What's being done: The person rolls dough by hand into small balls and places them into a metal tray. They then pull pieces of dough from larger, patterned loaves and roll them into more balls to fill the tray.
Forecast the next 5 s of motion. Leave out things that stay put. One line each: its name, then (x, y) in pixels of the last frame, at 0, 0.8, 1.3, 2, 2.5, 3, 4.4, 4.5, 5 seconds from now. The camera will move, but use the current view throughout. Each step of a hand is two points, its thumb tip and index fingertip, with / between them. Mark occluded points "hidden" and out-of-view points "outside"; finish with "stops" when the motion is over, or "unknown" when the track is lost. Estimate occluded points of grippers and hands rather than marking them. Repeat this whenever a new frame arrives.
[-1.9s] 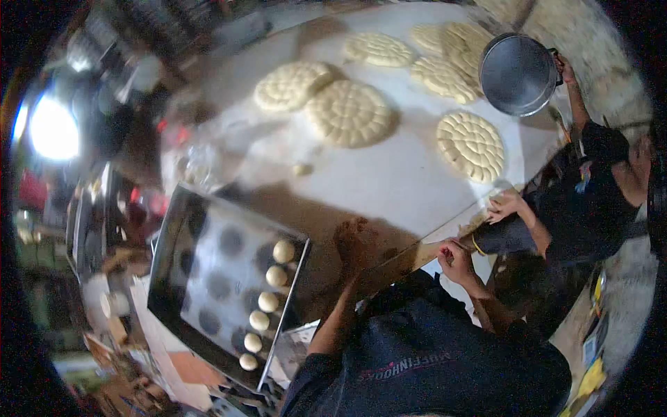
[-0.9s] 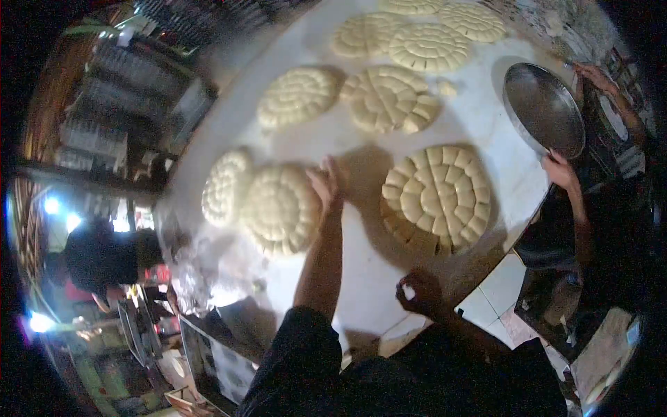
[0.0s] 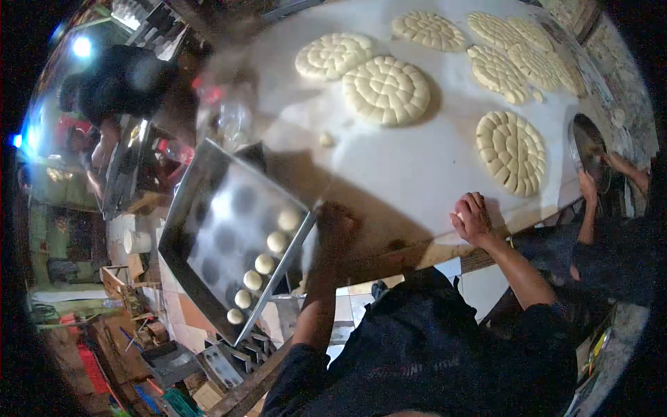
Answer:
small dough scrap: (326, 139) (339, 135) hidden hidden hidden hidden (400, 148) (412, 151) (412, 151)
dough ball: (457, 216) (428, 222) (405, 226) (461, 216) (458, 192) (454, 169) hidden hidden hidden
left hand: (347, 209)/(344, 207) (346, 126)/(349, 136) (404, 249)/(398, 224) (367, 234)/(354, 221) (372, 213)/(372, 206) (354, 200)/(350, 196) (374, 215)/(356, 204) (383, 232)/(363, 212) (396, 201)/(389, 186)
right hand: (454, 208)/(460, 201) (427, 175)/(431, 171) (399, 225)/(405, 229) (453, 203)/(458, 197) (450, 188)/(451, 185) (449, 159)/(450, 156) (403, 163)/(406, 142) (427, 177)/(432, 153) (435, 192)/(437, 185)

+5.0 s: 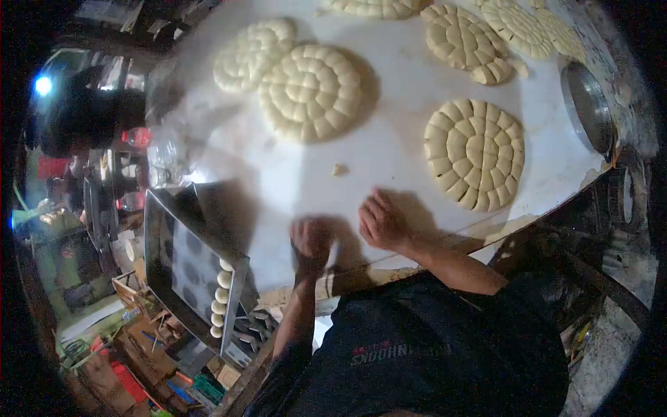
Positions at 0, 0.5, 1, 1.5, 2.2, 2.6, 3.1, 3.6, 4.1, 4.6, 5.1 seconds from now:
dough ball: hidden (371, 204) (220, 261) (211, 250) stops
dough ball: hidden hidden hidden hidden (483, 77) (456, 116) (294, 249) hidden hidden hidden hidden
dough ball: hidden hidden hidden hidden (491, 78) (460, 107) (379, 220) (337, 220) hidden hidden hidden
left hand: (325, 230)/(315, 216) (322, 223)/(323, 215) (209, 270)/(194, 257) (271, 284)/(255, 269) (482, 69)/(477, 78) (451, 108)/(444, 122) (292, 249)/(281, 232) (284, 219)/(273, 219) (322, 217)/(299, 205) (305, 204)/(299, 199) (292, 227)/(298, 223)
right hand: (368, 216)/(370, 209) (357, 203)/(357, 200) (204, 285)/(194, 275) (341, 226)/(337, 223) (506, 69)/(499, 71) (473, 109)/(470, 113) (391, 219)/(395, 212) (335, 228)/(335, 217) (377, 213)/(380, 195) (368, 208)/(368, 195) (352, 183)/(355, 180)

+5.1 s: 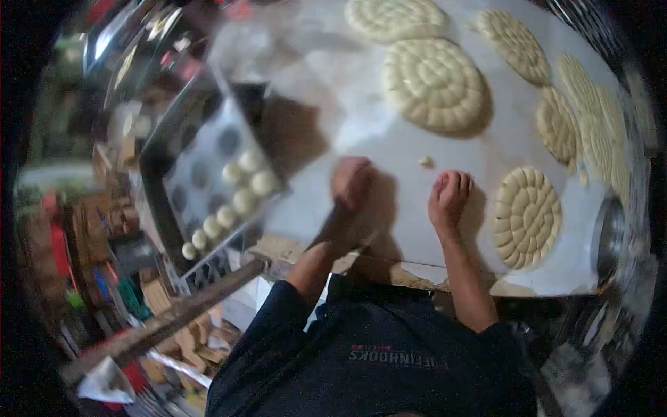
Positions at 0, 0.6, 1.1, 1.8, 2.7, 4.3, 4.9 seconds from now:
dough ball: hidden (242, 206) (217, 194) stops
dough ball: hidden hidden hidden (521, 106) hidden hidden (177, 236)
dough ball: hidden hidden hidden hidden (440, 227) (436, 221) (189, 223)
left hand: (359, 187)/(366, 187) (205, 207)/(200, 191) (328, 231)/(325, 197) (536, 108)/(527, 106) (343, 226)/(339, 208) (353, 238)/(361, 221) (187, 233)/(179, 215)
right hand: (436, 181)/(440, 180) (211, 223)/(208, 204) (399, 215)/(403, 215) (474, 245)/(478, 247) (442, 227)/(452, 225) (432, 217)/(433, 211) (191, 225)/(181, 218)

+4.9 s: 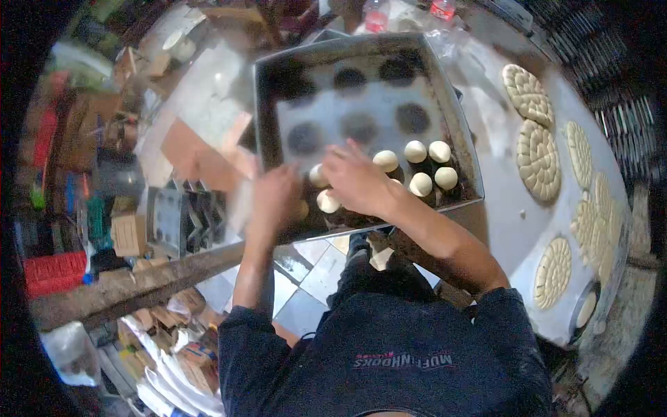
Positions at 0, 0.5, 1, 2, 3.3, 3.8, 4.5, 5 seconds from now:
dough ball: hidden hidden (572, 208) (465, 225) hidden (467, 243) hidden hidden
dough ball: hidden hidden hidden (503, 257) (521, 254) (517, 259) (431, 129) (431, 129)
left hand: (297, 185)/(297, 158) (546, 260)/(552, 246) (578, 234)/(569, 222) (469, 239)/(469, 233) (462, 211)/(459, 204) (466, 249)/(476, 233) (448, 130)/(458, 92) (588, 219)/(592, 207)
right hand: (334, 180)/(325, 166) (509, 266)/(512, 265) (529, 286)/(531, 288) (511, 262)/(519, 263) (535, 248)/(538, 245) (521, 251)/(520, 250) (516, 217)/(521, 212) (541, 311)/(538, 313)

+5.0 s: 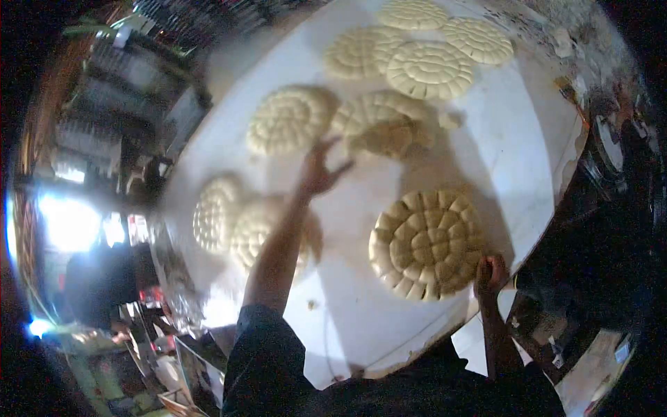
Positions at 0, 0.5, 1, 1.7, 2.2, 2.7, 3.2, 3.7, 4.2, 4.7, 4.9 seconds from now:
dough ball: hidden hidden (322, 358) (306, 350) (281, 376) (260, 397) (244, 412) hidden hidden hidden hidden
dough ball: hidden hidden (342, 341) hidden hidden (331, 313) (291, 369) (232, 393) stops
dough ball: hidden hidden hidden hidden hidden hidden hidden hidden (343, 174) (325, 205) (345, 277)
dough ball: hidden hidden hidden hidden hidden hidden hidden hidden hidden (342, 201) (362, 263)
left hand: (349, 157)/(336, 135) (326, 160)/(312, 154) (320, 354)/(319, 347) (317, 340)/(307, 337) (312, 330)/(307, 326) (303, 332)/(300, 328) (252, 415)/(237, 407) (235, 410)/(212, 402) (346, 174)/(345, 157) (326, 188)/(327, 189) (331, 256)/(340, 247)
right hand: (485, 255)/(487, 259) (479, 258)/(481, 260) (333, 356)/(340, 345) (336, 338)/(337, 328) (338, 338)/(337, 331) (319, 319)/(321, 315) (274, 378)/(279, 372) (240, 401)/(233, 397) (480, 246)/(484, 244) (483, 246)/(485, 243) (458, 269)/(459, 263)

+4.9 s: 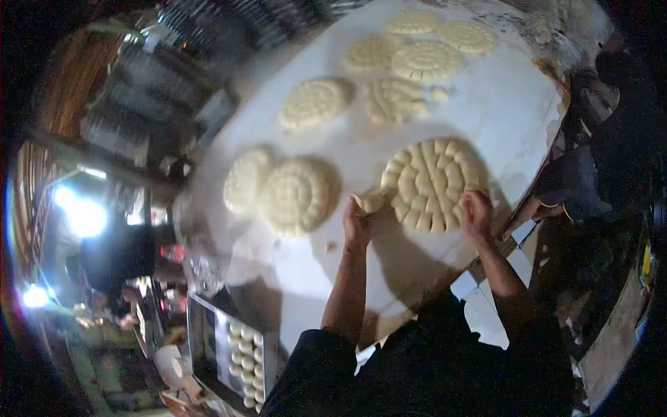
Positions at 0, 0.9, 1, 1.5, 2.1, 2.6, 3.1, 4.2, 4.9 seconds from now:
dough ball: (362, 204) (310, 282) (304, 291) hidden hidden (228, 397) (237, 395) stops
dough ball: (376, 199) (370, 245) (369, 251) (351, 252) (287, 325) (236, 376) (238, 384) stops
dough ball: hidden hidden hidden hidden hidden hidden hidden (356, 185) (351, 261)
dough ball: hidden hidden hidden hidden hidden hidden hidden (371, 184) (395, 277)
left hand: (349, 195)/(357, 190) (286, 297)/(296, 296) (311, 276)/(303, 277) (316, 274)/(313, 273) (324, 303)/(322, 297) (233, 392)/(225, 386) (262, 376)/(240, 366) (363, 172)/(358, 174) (329, 339)/(312, 329)
right hand: (459, 201)/(460, 197) (382, 258)/(381, 248) (356, 258)/(356, 247) (348, 251)/(349, 245) (347, 272)/(344, 268) (226, 389)/(214, 383) (282, 312)/(283, 310) (398, 251)/(402, 250) (383, 271)/(390, 264)

